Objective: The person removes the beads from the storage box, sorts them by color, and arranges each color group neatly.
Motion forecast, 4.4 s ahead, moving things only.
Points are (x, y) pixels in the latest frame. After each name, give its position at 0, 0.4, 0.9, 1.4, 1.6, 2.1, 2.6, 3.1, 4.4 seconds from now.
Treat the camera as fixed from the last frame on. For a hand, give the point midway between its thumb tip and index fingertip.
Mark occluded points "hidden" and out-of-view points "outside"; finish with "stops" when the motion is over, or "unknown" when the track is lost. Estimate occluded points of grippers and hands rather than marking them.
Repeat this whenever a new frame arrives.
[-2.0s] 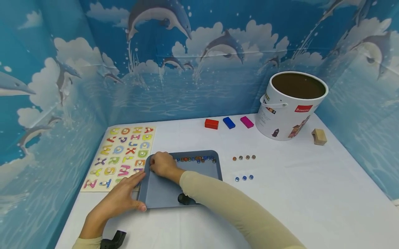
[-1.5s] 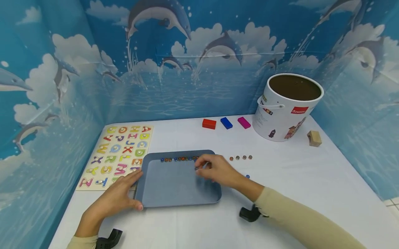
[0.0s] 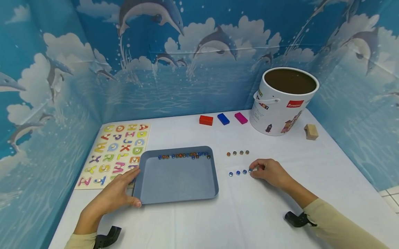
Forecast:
blue glass bead: (160, 157) (160, 157) (160, 157) (154, 159) (148, 164) (146, 167) (177, 155) (255, 157) (257, 170)
right hand: (256, 171) (257, 161) (189, 153) (161, 161) (156, 165) (151, 169) (184, 157) (261, 156) (263, 169)

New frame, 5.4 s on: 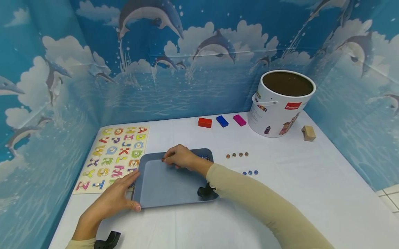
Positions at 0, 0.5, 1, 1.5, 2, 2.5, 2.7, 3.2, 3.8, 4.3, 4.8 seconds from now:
amber glass bead: (163, 160) (152, 166) (148, 167) (201, 158) (267, 158) (256, 154) stops
right hand: (171, 161) (158, 168) (154, 170) (207, 160) (271, 159) (263, 153) (259, 152) (258, 153) (255, 144) (166, 165) (151, 175)

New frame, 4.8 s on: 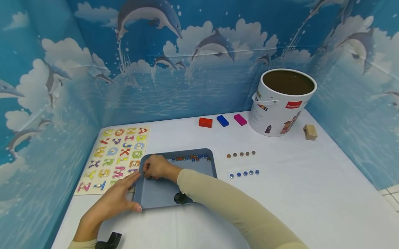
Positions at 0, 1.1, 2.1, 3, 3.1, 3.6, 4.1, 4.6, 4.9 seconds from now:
amber glass bead: (145, 174) (202, 156) (259, 151) stops
blue glass bead: (173, 159) (173, 159) (173, 159) (173, 159) (173, 159) (173, 159) (170, 161) (167, 163) (155, 167)
right hand: (151, 176) (207, 157) (265, 151) (257, 143) (245, 141) (182, 161) (175, 161) (173, 165) (160, 170)

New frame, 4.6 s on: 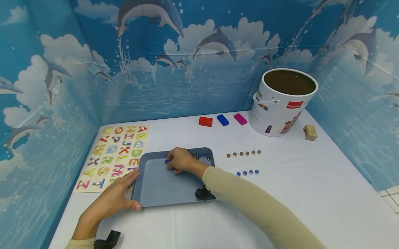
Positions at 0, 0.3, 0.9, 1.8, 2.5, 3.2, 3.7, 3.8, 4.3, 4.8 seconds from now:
blue glass bead: (166, 162) (155, 166) (145, 172) (193, 165) (262, 170) stops
amber glass bead: (176, 158) (176, 158) (176, 158) (176, 158) (176, 158) (176, 158) (176, 158) (174, 159) (156, 161) (145, 174)
right hand: (172, 164) (160, 169) (153, 176) (199, 167) (268, 170) (252, 152) (183, 157) (181, 160) (165, 164) (153, 169)

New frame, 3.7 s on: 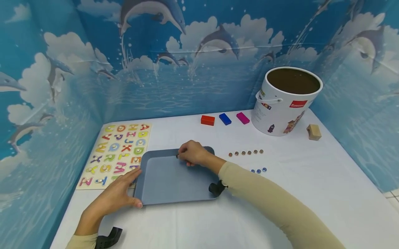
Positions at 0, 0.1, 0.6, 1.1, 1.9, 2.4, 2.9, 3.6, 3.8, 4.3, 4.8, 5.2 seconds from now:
amber glass bead: (177, 156) (176, 157) (158, 159) (147, 172) (159, 201) (160, 201) (170, 179) (273, 146) (269, 150) stops
right hand: (185, 156) (183, 158) (167, 163) (155, 168) (162, 198) (169, 201) (179, 182) (278, 146) (276, 149) (272, 151) (273, 152) (261, 139)

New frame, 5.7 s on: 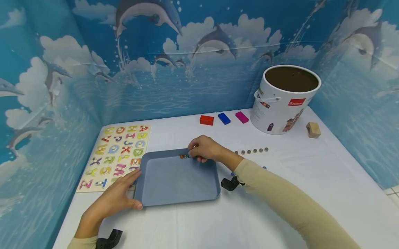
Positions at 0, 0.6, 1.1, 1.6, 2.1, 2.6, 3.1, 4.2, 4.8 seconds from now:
blue glass bead: (194, 159) (194, 159) (192, 159) (254, 152) (271, 167) stops
amber glass bead: (181, 156) (181, 156) (181, 156) (181, 156) (181, 156) (181, 156) (181, 156) (171, 160) (186, 157)
right hand: (196, 153) (200, 159) (199, 159) (259, 153) (277, 168) (275, 168) (269, 152) (177, 164) (194, 159)

